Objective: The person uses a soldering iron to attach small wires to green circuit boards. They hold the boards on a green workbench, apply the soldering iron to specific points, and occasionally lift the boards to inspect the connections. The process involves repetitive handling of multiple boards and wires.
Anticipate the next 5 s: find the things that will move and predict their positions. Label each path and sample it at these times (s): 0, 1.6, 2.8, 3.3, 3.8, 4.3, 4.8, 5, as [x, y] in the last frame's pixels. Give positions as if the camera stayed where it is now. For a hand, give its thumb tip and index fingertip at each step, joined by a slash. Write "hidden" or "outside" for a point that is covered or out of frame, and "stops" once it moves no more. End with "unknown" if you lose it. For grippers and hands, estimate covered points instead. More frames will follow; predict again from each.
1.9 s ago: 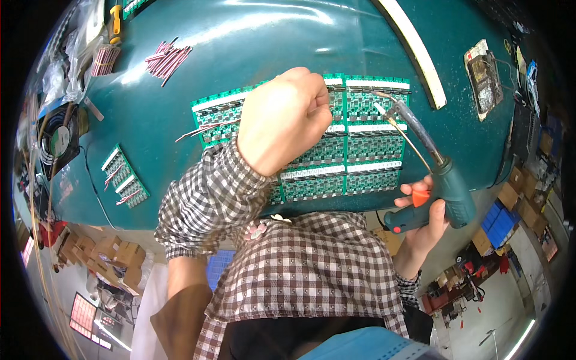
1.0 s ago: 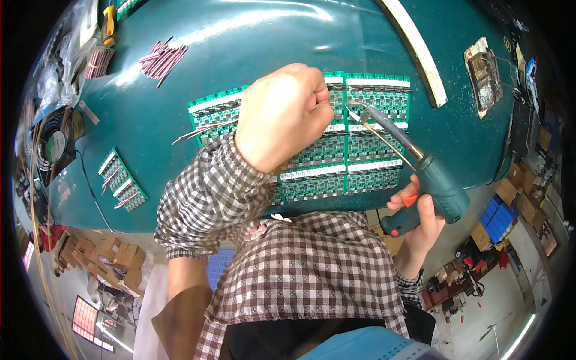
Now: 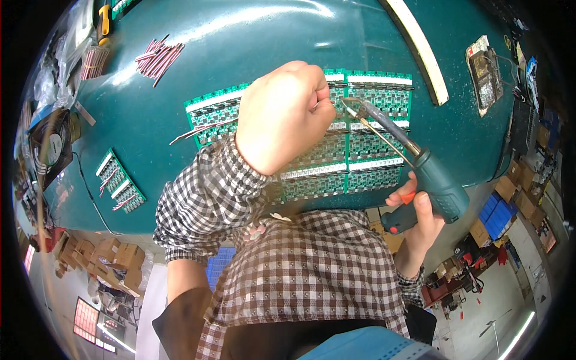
green soldering gun: [436, 177] [433, 177] [431, 176] [433, 180] [432, 181] [516, 241] [483, 197] [479, 191]
right hand: [422, 191]/[415, 170] [418, 194]/[413, 170] [417, 192]/[411, 171] [418, 193]/[412, 172] [415, 196]/[414, 176] [506, 217]/[503, 197] [482, 207]/[468, 185] [479, 203]/[461, 183]

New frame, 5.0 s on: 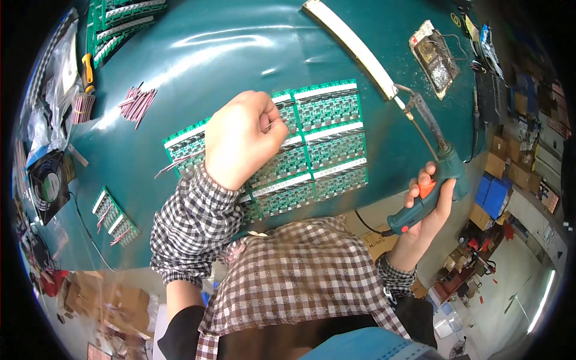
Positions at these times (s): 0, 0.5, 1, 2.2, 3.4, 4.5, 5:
green soldering gun: [451, 168] [425, 173] [401, 178] [392, 175] stops
right hand: [454, 179]/[430, 166] [424, 185]/[402, 170] [387, 193]/[378, 175] [376, 192]/[372, 173] stops

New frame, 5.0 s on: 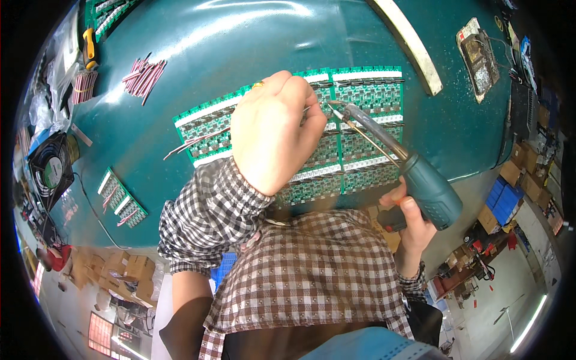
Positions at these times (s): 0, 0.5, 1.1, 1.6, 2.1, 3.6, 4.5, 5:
right hand: [405, 200]/[404, 174] [406, 198]/[404, 173] [399, 197]/[403, 181] [400, 199]/[403, 175] [398, 199]/[400, 180] [395, 201]/[403, 190] [392, 203]/[399, 187] [395, 202]/[398, 184]

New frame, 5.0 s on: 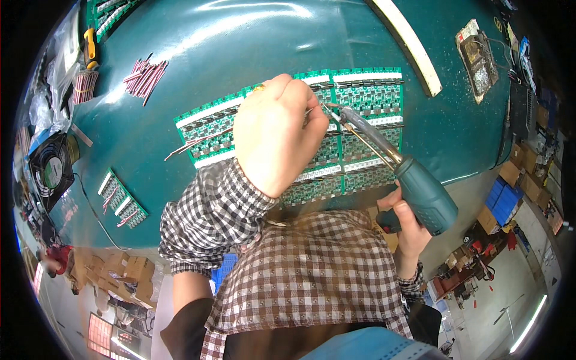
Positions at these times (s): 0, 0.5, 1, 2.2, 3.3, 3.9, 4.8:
green soldering gun: [420, 186] [419, 186] [424, 189] [418, 187] [451, 157] [450, 154] [449, 152]
short red and white wire: [310, 111] [309, 111] [309, 111] hidden [298, 109] stops
right hand: [395, 202]/[398, 184] [388, 203]/[398, 187] [400, 203]/[402, 182] [388, 204]/[398, 183] [456, 171]/[431, 152] [454, 169]/[429, 152] [453, 167]/[428, 149]

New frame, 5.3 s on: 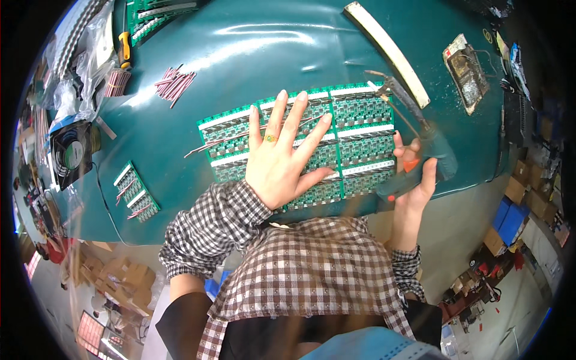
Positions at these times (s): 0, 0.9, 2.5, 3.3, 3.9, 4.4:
green soldering gun: [436, 150] [455, 157] [454, 178] [521, 238] [488, 187] [488, 178]
short red and white wire: hidden [188, 92] [312, 121] [306, 119] [301, 120] [301, 123]
left hand: [324, 172]/[329, 119] [189, 97]/[182, 97] [318, 117]/[313, 113] [312, 118]/[309, 116] [312, 120]/[307, 117] [309, 122]/[305, 118]
right hand: [436, 161]/[416, 140] [453, 165]/[436, 148] [448, 189]/[432, 170] [507, 229]/[505, 203] [487, 197]/[476, 181] [478, 172]/[486, 168]

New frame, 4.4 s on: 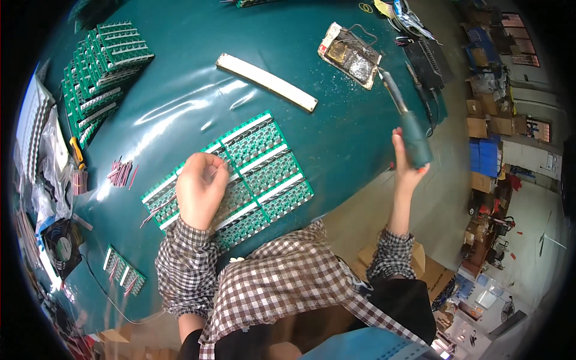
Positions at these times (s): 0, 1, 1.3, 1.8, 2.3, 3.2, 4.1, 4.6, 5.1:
green soldering gun: [413, 135] [393, 127] [418, 118] [421, 112] [420, 120] [427, 140] [412, 121] [363, 155] [354, 158]
right hand: [399, 136]/[406, 128] [402, 137]/[401, 114] [401, 125]/[403, 115] [406, 116]/[410, 107] [407, 122]/[406, 117] [433, 147]/[414, 143] [404, 130]/[406, 120] [374, 162]/[348, 166] [363, 163]/[338, 169]

